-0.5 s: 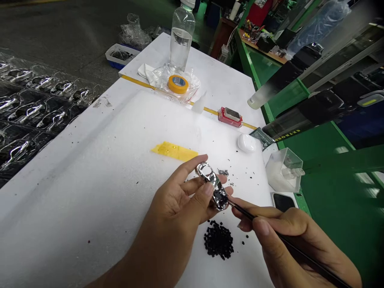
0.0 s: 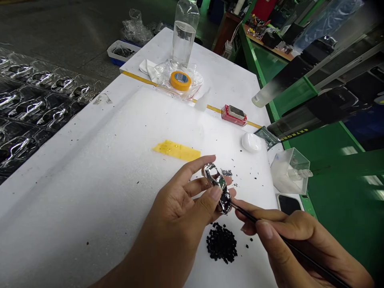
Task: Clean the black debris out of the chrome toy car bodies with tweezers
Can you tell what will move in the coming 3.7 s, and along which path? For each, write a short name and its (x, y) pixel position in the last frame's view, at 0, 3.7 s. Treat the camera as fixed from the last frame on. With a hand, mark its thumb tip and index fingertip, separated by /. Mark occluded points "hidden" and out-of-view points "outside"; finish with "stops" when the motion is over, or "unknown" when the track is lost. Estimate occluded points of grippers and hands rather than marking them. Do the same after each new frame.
black tweezers: (288, 242) outside
chrome toy car body: (217, 188) (218, 211)
left hand: (223, 178)/(214, 159) (240, 188)/(206, 213)
right hand: (255, 222)/(262, 232) outside

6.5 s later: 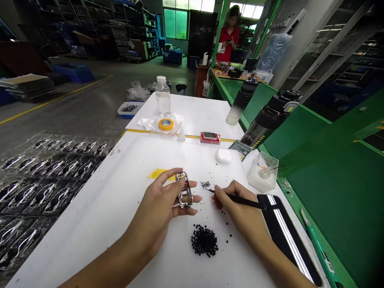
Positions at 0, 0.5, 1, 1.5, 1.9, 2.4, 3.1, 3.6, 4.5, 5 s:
black tweezers: (239, 199) (244, 201) (248, 212) (251, 219) (248, 221) (246, 223) (229, 182) (187, 177) (188, 170) (243, 203)
chrome toy car body: (184, 190) (179, 186) (196, 196) (191, 194) (190, 193) (189, 192) (203, 234) (210, 242) (208, 241) (196, 207)
left hand: (188, 177)/(183, 171) (194, 189)/(197, 189) (202, 208)/(211, 208) (201, 208)/(205, 201) (202, 207)/(203, 203) (201, 206)/(202, 203) (215, 226)/(225, 223) (211, 254)/(234, 249) (221, 257)/(232, 253) (191, 189)/(201, 187)
right hand: (215, 186)/(222, 200) (217, 188)/(222, 203) (224, 204)/(233, 219) (224, 208)/(230, 219) (225, 212)/(229, 220) (225, 209)/(227, 212) (201, 175)/(208, 182) (167, 173)/(175, 178) (169, 168)/(179, 174) (216, 191)/(225, 201)

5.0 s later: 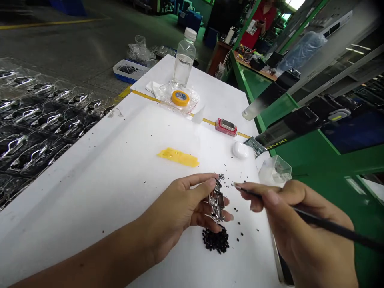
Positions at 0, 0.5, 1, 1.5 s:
black tweezers: (306, 216) (285, 245) (277, 240) (273, 237)
left hand: (213, 180)/(222, 179) (225, 182)/(232, 201) (224, 182)/(234, 202) (226, 183)/(232, 207)
right hand: (259, 191)/(268, 204) (236, 214)/(245, 231) (233, 211)/(241, 227) (233, 213)/(241, 227)

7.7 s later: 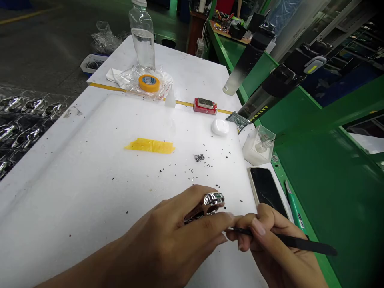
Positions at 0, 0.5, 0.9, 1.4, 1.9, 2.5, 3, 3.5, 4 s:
black tweezers: (282, 240) (289, 251) (276, 244) (269, 224) (210, 135) (172, 140) (184, 132) (211, 164) (243, 203)
chrome toy car body: (207, 204) (194, 194) (191, 186) (190, 179) (182, 219) (201, 224) (203, 213) (181, 166) (178, 165)
left hand: (227, 226)/(253, 223) (214, 218)/(226, 216) (210, 207)/(217, 211) (207, 200)/(212, 202) (212, 213)/(189, 250) (216, 229)/(233, 234) (215, 226)/(219, 210) (175, 159)/(178, 142) (173, 157)/(176, 141)
right hand: (251, 224)/(257, 244) (248, 225)/(256, 240) (244, 223)/(250, 235) (235, 205)/(240, 218) (173, 130)/(185, 139) (145, 138)/(157, 146) (158, 128)/(174, 142) unknown

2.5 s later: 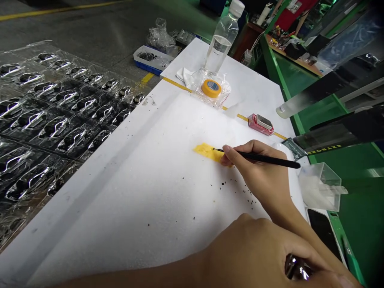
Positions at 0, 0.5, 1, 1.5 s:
black tweezers: (258, 158) (298, 160) (332, 208) (376, 271)
chrome toy car body: (298, 268) (286, 250) (262, 189) (264, 187)
left hand: outside (327, 282)/(303, 254) (261, 180)/(256, 160) (266, 179)/(259, 159)
right hand: (223, 146)/(230, 156) (261, 145)/(267, 163) unknown

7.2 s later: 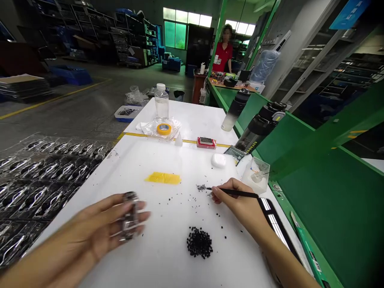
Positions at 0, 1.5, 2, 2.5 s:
black tweezers: (233, 192) (243, 216) (234, 213) (238, 221)
chrome toy car body: (129, 216) (188, 198) stops
left hand: (146, 203)/(144, 197) (200, 214)/(199, 207) (199, 212)/(198, 206) (197, 209)/(199, 206)
right hand: (211, 186)/(218, 193) (220, 211)/(227, 221) (213, 203)/(223, 217) (215, 209)/(223, 220)

